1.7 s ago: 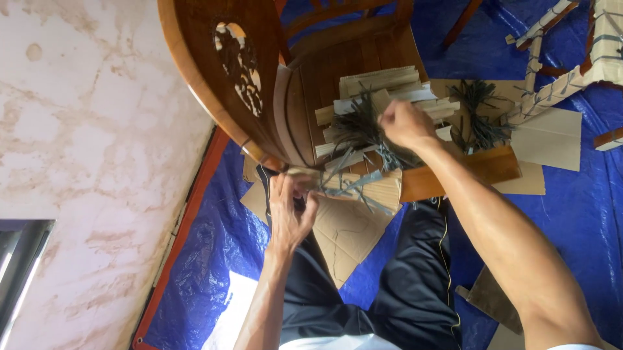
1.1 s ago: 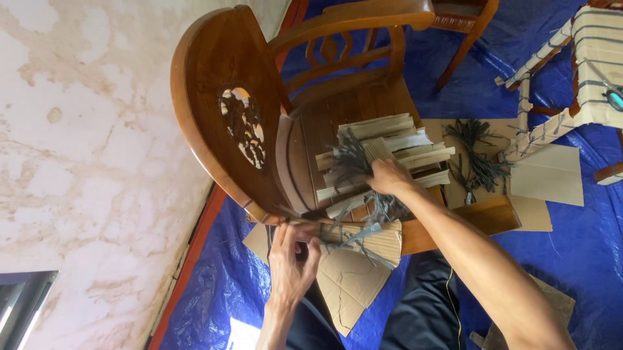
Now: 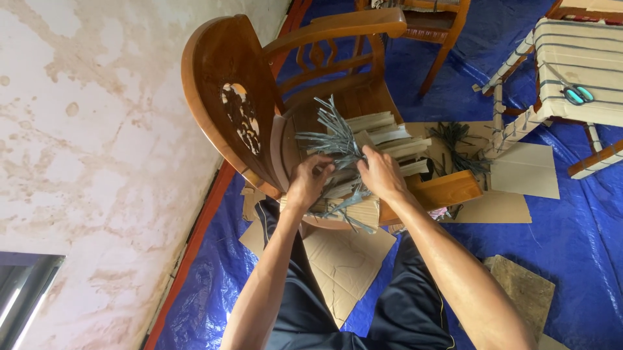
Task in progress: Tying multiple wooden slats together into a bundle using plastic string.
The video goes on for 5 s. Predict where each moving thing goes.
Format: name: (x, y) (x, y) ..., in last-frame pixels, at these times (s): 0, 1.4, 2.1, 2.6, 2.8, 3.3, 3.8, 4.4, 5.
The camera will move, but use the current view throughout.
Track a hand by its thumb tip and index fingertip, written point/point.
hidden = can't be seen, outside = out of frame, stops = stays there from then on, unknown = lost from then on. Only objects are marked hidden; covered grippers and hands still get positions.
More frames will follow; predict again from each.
bundle of grey plastic strings: (347, 148) (342, 157) (344, 162) stops
left hand: (332, 167)/(330, 159) (317, 154)/(308, 143) (319, 155)/(312, 153) (319, 158)/(313, 145) (317, 156)/(313, 147) (313, 160)/(315, 149) (317, 158)/(315, 153) (327, 162)/(324, 157) (327, 162)/(323, 156)

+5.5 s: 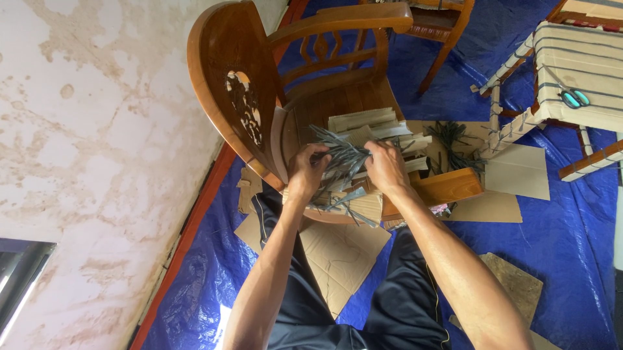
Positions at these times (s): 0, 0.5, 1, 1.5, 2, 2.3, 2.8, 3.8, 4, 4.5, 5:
left hand: (329, 155)/(326, 149) (326, 152)/(324, 150) (325, 152)/(323, 150) (320, 148)/(318, 150) (316, 148)/(313, 149) (314, 149)/(312, 149) (308, 144)/(308, 146) (303, 138)/(306, 137) (314, 142)/(310, 136) stops

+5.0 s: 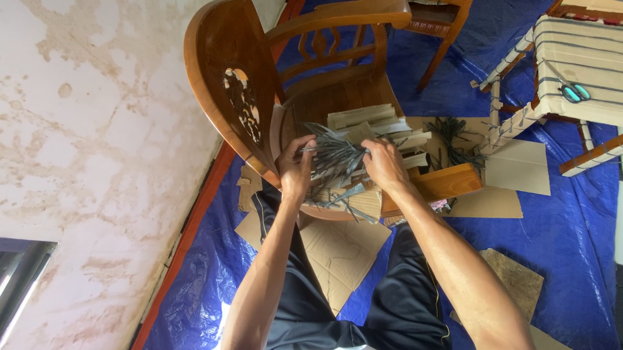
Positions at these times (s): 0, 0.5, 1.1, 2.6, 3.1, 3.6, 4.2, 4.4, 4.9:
bundle of grey plastic strings: (346, 153) (347, 151) (348, 153) (364, 140) stops
single grey plastic string: hidden hidden hidden (254, 155) (298, 102) (306, 196) (294, 199) (291, 197) (289, 196)
left hand: (314, 143)/(312, 136) (328, 151)/(321, 133) (330, 152)/(329, 138) (208, 151)/(212, 144) (272, 147)/(270, 136) (307, 198)/(305, 186) (292, 204)/(293, 211) (284, 205)/(282, 209) (283, 205)/(280, 207)
right hand: (367, 155)/(363, 142) (368, 156)/(364, 142) (368, 154)/(362, 143) (377, 136)/(386, 121) (328, 132)/(320, 142) (318, 173)/(315, 173) (305, 166)/(298, 170) (305, 171)/(291, 166) (300, 179)/(296, 177)

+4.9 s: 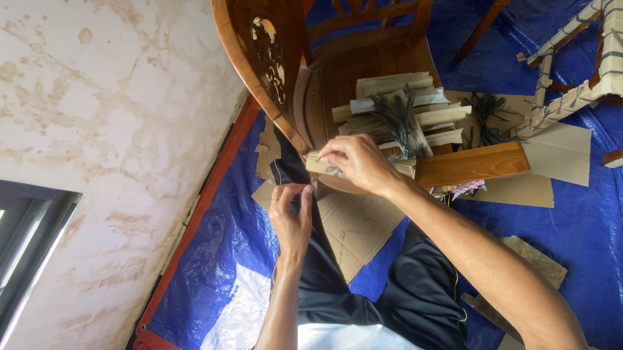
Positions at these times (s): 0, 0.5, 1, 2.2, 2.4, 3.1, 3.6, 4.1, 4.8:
left hand: (308, 187)/(304, 188) (309, 177)/(306, 168) (310, 175)/(310, 168) (308, 179)/(317, 170) (304, 176)/(310, 174) (302, 174)/(315, 176) (293, 185)/(302, 185) (295, 184)/(303, 186) (291, 193)/(301, 195)
right hand: (326, 161)/(321, 159) (314, 176)/(311, 172) (320, 168)/(309, 159) (317, 182)/(319, 183) (325, 174)/(320, 173) (316, 179)/(310, 178) (337, 147)/(334, 153) (326, 161)/(327, 158) (321, 163)/(321, 166)

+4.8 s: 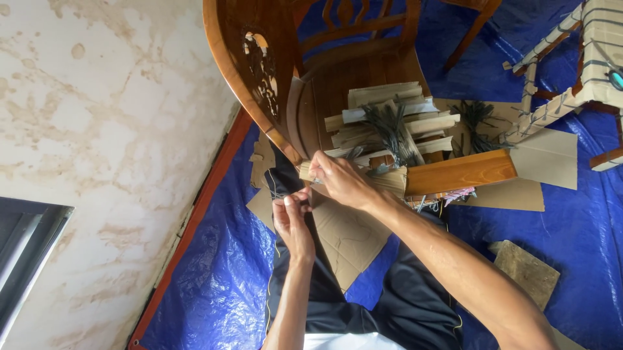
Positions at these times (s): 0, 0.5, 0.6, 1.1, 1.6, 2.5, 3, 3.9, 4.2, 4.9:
bundle of grey plastic strings: (391, 129) (391, 129) (391, 129) (391, 129) (391, 129) (391, 129) (391, 129) (401, 112) (410, 109) (391, 116)
single grey plastic string: (311, 185) (302, 162) (300, 159) (298, 160) (304, 162) (318, 163) (308, 172) stops
left hand: (286, 198)/(296, 200) (299, 162)/(301, 161) (301, 159)/(300, 158) (309, 172)/(306, 163) (314, 174)/(302, 164) (310, 177)/(309, 175) (296, 204)/(293, 201) (316, 174)/(315, 171) (374, 141)/(368, 120) (354, 113)/(352, 116)
right hand: (316, 167)/(316, 170) (311, 172)/(309, 171) (314, 171)/(307, 169) (312, 172)/(313, 173) (320, 164)/(318, 163) (330, 154)/(329, 155) (400, 120)/(406, 130) (395, 129)/(405, 131) (398, 126)/(401, 125) (386, 136)/(396, 133)

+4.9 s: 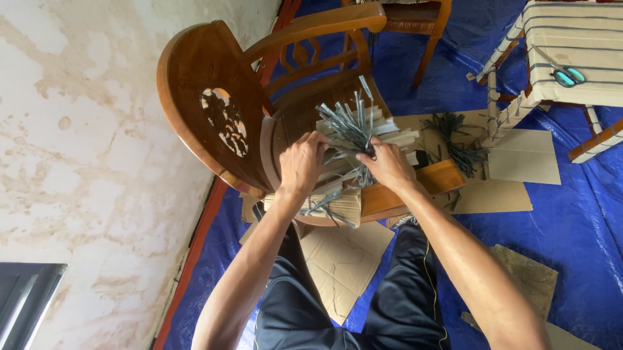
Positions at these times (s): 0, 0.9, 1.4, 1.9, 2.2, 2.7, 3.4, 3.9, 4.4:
bundle of grey plastic strings: (357, 138) (345, 161) stops
single grey plastic string: hidden (314, 167) (385, 171) (385, 236) (356, 234) (339, 246) (338, 236) stops
left hand: (322, 141)/(321, 143) (282, 131)/(288, 129) (342, 193)/(342, 176) (344, 201)/(340, 175) (349, 223)/(350, 181) (349, 231)/(345, 185) (354, 186)/(350, 194) (347, 190)/(351, 185) (339, 197)/(352, 194)
right hand: (360, 155)/(369, 151) (368, 138)/(371, 126) (398, 201)/(380, 206) (392, 246)/(388, 244) (361, 244)/(355, 241) (353, 220)/(356, 225) (348, 213)/(348, 209) (345, 211)/(346, 209) (342, 206)/(342, 188)

